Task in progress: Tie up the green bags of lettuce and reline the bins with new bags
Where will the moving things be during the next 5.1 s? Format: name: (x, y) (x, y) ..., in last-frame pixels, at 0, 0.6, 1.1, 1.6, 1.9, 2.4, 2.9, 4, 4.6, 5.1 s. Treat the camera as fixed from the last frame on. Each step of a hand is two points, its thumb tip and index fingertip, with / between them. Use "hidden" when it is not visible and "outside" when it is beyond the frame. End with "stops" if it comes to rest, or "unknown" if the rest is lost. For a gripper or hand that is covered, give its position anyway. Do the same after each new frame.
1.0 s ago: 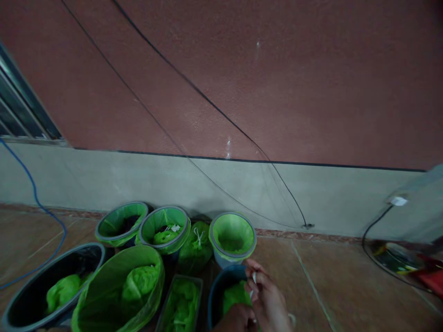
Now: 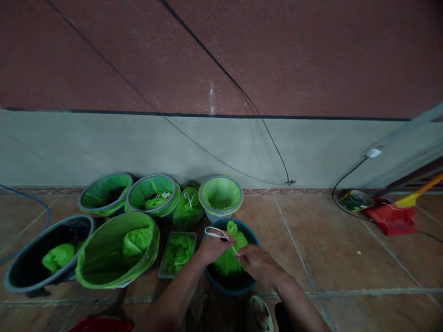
left hand: (233, 243)/(235, 245) (238, 242)/(241, 246) (233, 238)/(238, 244) (226, 238)/(228, 245) (222, 237)/(221, 248) (234, 229)/(232, 235) (238, 236)/(238, 242) (227, 234)/(231, 233) (229, 241)/(231, 239) (225, 243)/(230, 246)
right hand: (240, 255)/(238, 262) (236, 246)/(233, 247) (242, 237)/(240, 243) unknown

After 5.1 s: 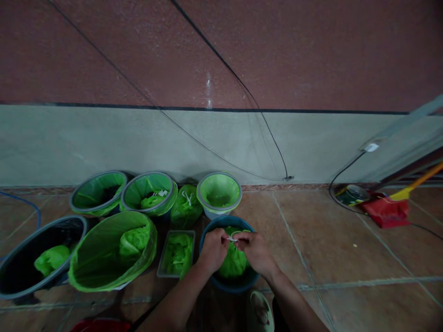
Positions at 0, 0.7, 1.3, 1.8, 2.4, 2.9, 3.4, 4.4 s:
left hand: (225, 241)/(230, 244) (232, 243)/(239, 244) (229, 244)/(238, 232) (234, 235)/(234, 232) (238, 240)/(239, 246) (237, 243)/(238, 248) (232, 242)/(233, 242) (235, 237)/(237, 241)
right hand: (236, 242)/(231, 241) (238, 242)/(235, 243) (234, 240)/(233, 235) (249, 223)/(247, 221) (242, 237)/(240, 217) (242, 244)/(235, 245) (238, 245)/(236, 254) (239, 237)/(234, 245)

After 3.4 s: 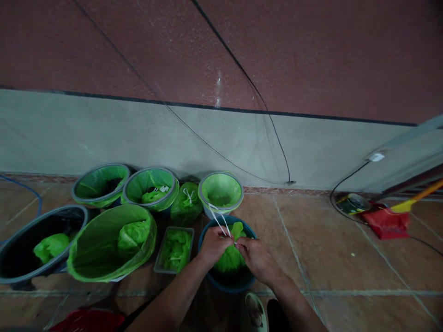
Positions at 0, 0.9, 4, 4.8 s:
filled green drawstring bag: (230, 255) (234, 259) (186, 188) (184, 192)
left hand: (233, 242)/(233, 242) (235, 237)/(237, 241) (186, 196)/(190, 190) (193, 211)/(196, 201)
right hand: (237, 246)/(235, 254) (239, 238)/(234, 245) (182, 208)/(182, 200) (234, 199)/(236, 203)

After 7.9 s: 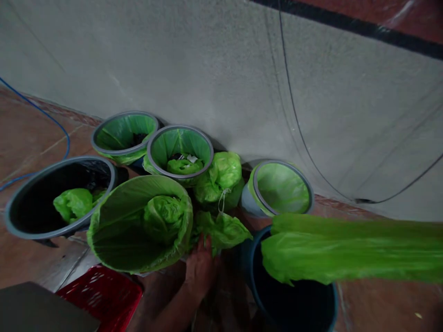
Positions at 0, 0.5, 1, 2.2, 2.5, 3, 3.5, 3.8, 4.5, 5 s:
empty green bin liner: hidden hidden (408, 322) outside (393, 329) (386, 317) outside (435, 313) outside outside

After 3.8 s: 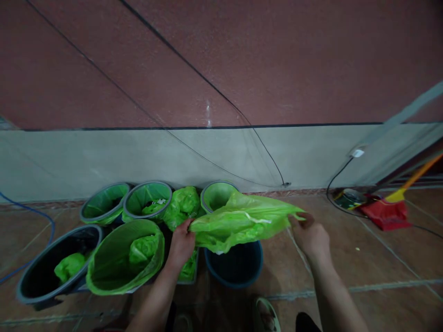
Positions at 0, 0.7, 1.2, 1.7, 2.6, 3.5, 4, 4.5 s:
empty green bin liner: (242, 222) (250, 221) (252, 224) (261, 237) (274, 259) (247, 267) (276, 268) (247, 236)
left hand: (192, 234)/(202, 223) (206, 239)/(218, 224) (195, 238)/(203, 222) (192, 222)/(193, 219) (203, 229)/(210, 218) (200, 225)/(207, 219) (209, 230)/(212, 228) (196, 232)/(202, 221)
right hand: (292, 216)/(295, 217) (256, 225)/(258, 214) (293, 211)/(292, 210) (327, 215)/(328, 210) (254, 234)/(252, 223) (241, 237)/(241, 234) (254, 228)/(252, 225) (278, 221)/(275, 212)

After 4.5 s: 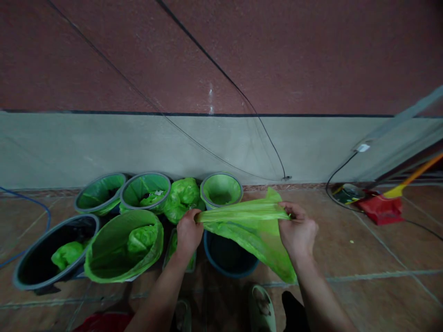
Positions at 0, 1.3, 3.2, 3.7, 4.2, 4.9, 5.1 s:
empty green bin liner: (249, 229) (228, 210) (231, 256) (231, 250) (241, 251) (247, 249) (247, 248)
left hand: (196, 223)/(202, 213) (167, 212)/(167, 203) (215, 244)/(216, 237) (212, 239)/(210, 228) (199, 241)/(199, 244) (232, 243)/(233, 242) (226, 239)/(229, 241)
right hand: (282, 214)/(279, 205) (290, 215)/(289, 207) unknown

